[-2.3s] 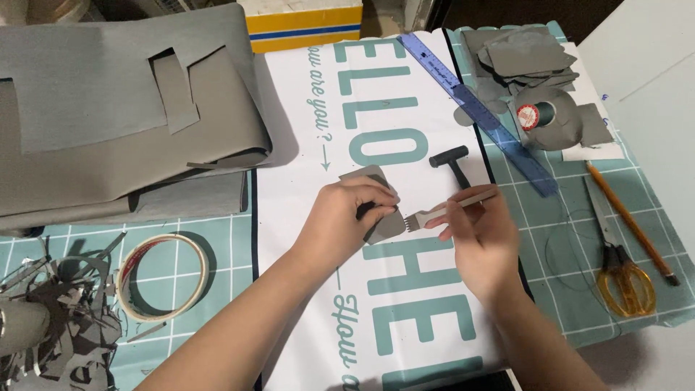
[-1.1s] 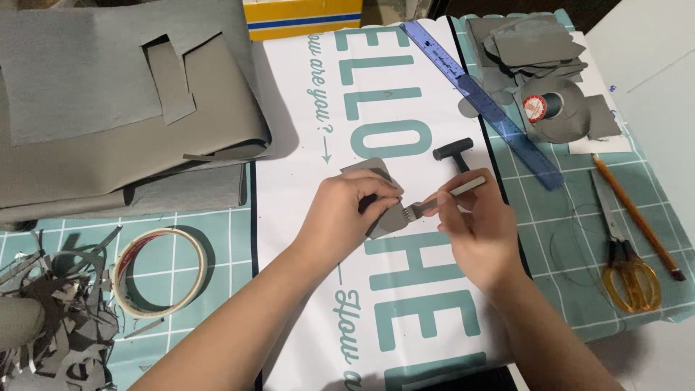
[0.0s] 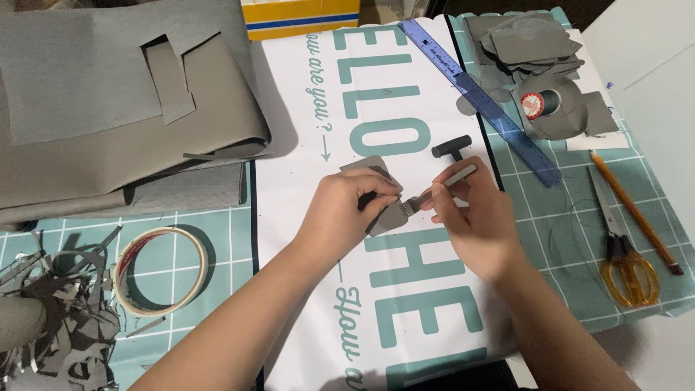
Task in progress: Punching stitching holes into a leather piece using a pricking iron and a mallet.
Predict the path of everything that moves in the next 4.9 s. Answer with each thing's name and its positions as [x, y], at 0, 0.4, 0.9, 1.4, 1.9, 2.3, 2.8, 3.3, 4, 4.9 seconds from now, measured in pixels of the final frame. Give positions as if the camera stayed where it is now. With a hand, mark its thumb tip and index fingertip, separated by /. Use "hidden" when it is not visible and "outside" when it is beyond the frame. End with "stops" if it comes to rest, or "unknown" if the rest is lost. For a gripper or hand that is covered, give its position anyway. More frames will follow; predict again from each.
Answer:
metal pricking iron: [438, 187] [434, 190] [446, 189] [442, 191] [442, 191] [438, 193] [427, 192] [419, 197] stops
small black mallet: [459, 160] [459, 160] [459, 160] [459, 160] [459, 160] [459, 160] [459, 160] [459, 160] [505, 204] [535, 198]
small grey leather piece with rounded corners: [377, 197] [377, 196] [376, 196] [375, 195] [375, 195] [376, 195] [378, 197] [374, 171] stops
left hand: [394, 199]/[398, 194] [395, 199]/[398, 193] [395, 199]/[397, 193] [395, 198]/[397, 193] [394, 197]/[396, 193] [394, 198]/[398, 192] [405, 219]/[406, 196] [421, 217]/[413, 206] stops
right hand: [438, 185]/[441, 186] [436, 186]/[439, 186] [451, 188]/[451, 184] [443, 190]/[444, 188] [441, 189]/[442, 185] [434, 191]/[439, 187] [417, 189]/[427, 200] [469, 211]/[498, 188] [544, 256]/[523, 201] [553, 251]/[542, 218]

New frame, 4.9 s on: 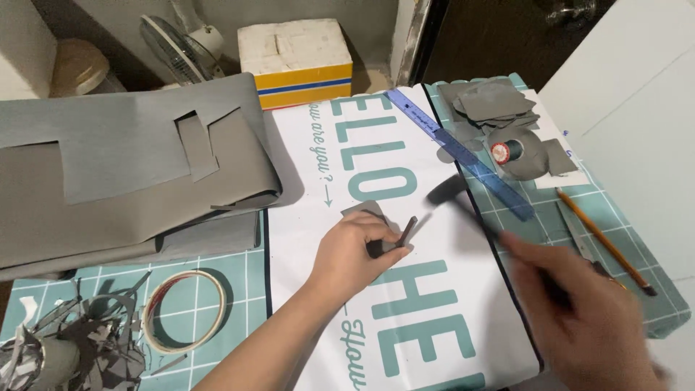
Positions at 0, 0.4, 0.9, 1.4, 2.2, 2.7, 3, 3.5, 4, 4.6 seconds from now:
small black mallet: [486, 227] [470, 235] [467, 242] [471, 241] [471, 240] [472, 233] [459, 237] [479, 240] [464, 241] [463, 243]
right hand: [520, 273]/[507, 245] [508, 278]/[495, 246] [493, 283]/[481, 255] [509, 280]/[498, 251] [518, 276]/[503, 245] [501, 277]/[489, 245] [498, 283]/[490, 252] [500, 282]/[487, 253] [499, 288]/[486, 258] [507, 287]/[499, 256]

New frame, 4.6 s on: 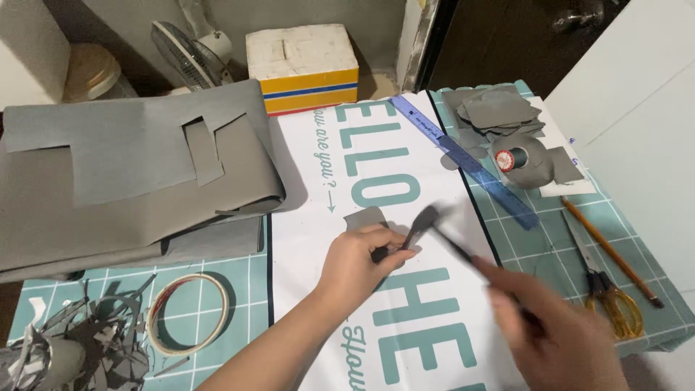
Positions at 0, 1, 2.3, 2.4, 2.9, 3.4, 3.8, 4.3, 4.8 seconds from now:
metal pricking iron: [408, 239] [407, 240] [370, 212] [369, 214] [381, 223] [386, 229] [365, 219] [399, 228] [402, 227]
small black mallet: [462, 253] [458, 250] [529, 233] [522, 233] [461, 204] [472, 195] [485, 211] [466, 247] [500, 229]
small grey leather piece with rounded corners: [369, 219] [369, 220] [410, 231] [413, 229] [429, 243] [434, 242] [383, 205] [371, 216] [370, 215]
left hand: [414, 255]/[407, 250] [413, 256]/[409, 246] [389, 229]/[393, 219] [380, 225]/[386, 218] [385, 232]/[394, 227] [396, 240]/[398, 236] [388, 230]/[387, 225] [403, 244]/[403, 233] [404, 243]/[403, 232]
right hand: [507, 297]/[499, 265] [501, 298]/[492, 268] [543, 281]/[543, 249] [520, 279]/[523, 251] [419, 260]/[455, 244] [421, 261]/[465, 233] [464, 260]/[491, 219] [499, 286]/[482, 247] [526, 275]/[513, 237]

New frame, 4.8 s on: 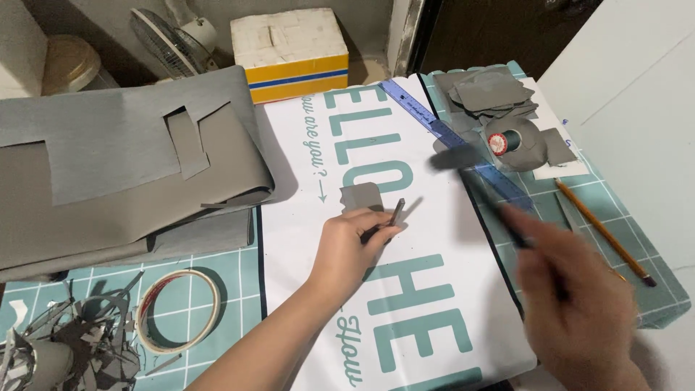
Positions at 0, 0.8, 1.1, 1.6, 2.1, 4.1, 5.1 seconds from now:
small black mallet: [496, 212] [479, 216] [483, 209] [450, 226] [447, 227] [449, 222] [448, 190]
left hand: [400, 230]/[398, 219] [400, 230]/[397, 218] [400, 230]/[397, 217] [400, 230]/[397, 216] [400, 230]/[396, 219] [401, 230]/[399, 215] [375, 230]/[388, 219]
right hand: [523, 258]/[509, 220] [514, 261]/[504, 227] [520, 261]/[509, 228] [485, 261]/[465, 234] [481, 267]/[469, 227] [511, 288]/[497, 240] [398, 212]/[412, 230]

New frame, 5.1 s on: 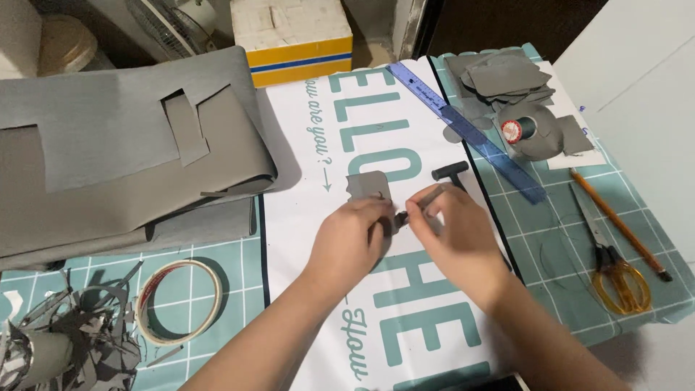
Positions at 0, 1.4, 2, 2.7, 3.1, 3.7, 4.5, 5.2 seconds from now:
metal pricking iron: [418, 205] [453, 199] [449, 200] [448, 202] [431, 203] [419, 205] stops
small black mallet: [458, 185] [458, 185] [458, 185] [458, 185] [458, 185] [458, 185] [482, 208] [486, 199]
small grey leather piece with rounded corners: [370, 193] [377, 227] [376, 228] [377, 227] [378, 228] [390, 226] [398, 224] [396, 225]
left hand: [382, 222]/[395, 211] [399, 264]/[403, 222] [399, 264]/[403, 223] [399, 264]/[403, 222] [415, 234]/[409, 203] [424, 218]/[419, 205] stops
right hand: [407, 204]/[420, 222] [446, 194]/[445, 198] [441, 196]/[440, 201] [437, 198]/[440, 204] [420, 202]/[426, 212] [459, 207]/[473, 190] [535, 244]/[504, 200] [558, 252]/[517, 195]

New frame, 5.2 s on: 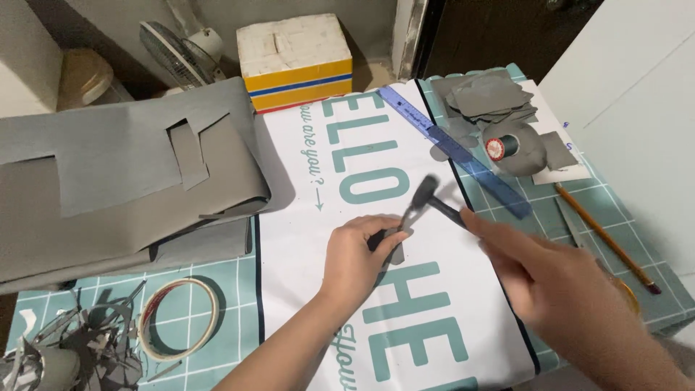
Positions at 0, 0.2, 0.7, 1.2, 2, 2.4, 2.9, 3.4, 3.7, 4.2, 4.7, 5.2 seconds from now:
small black mallet: [456, 216] [449, 220] [458, 219] [459, 215] [488, 199] [452, 211] [454, 209] [546, 218] [541, 211] [533, 188] [471, 213] [454, 209]
right hand: [527, 266]/[484, 212] [494, 264]/[466, 221] [496, 264]/[470, 221] [483, 262]/[474, 227] [530, 255]/[496, 219] [505, 264]/[468, 218] [503, 254]/[476, 215] [543, 261]/[547, 269] [532, 248]/[516, 225] [543, 243]/[536, 233] [513, 251]/[498, 222] [496, 246]/[476, 216]

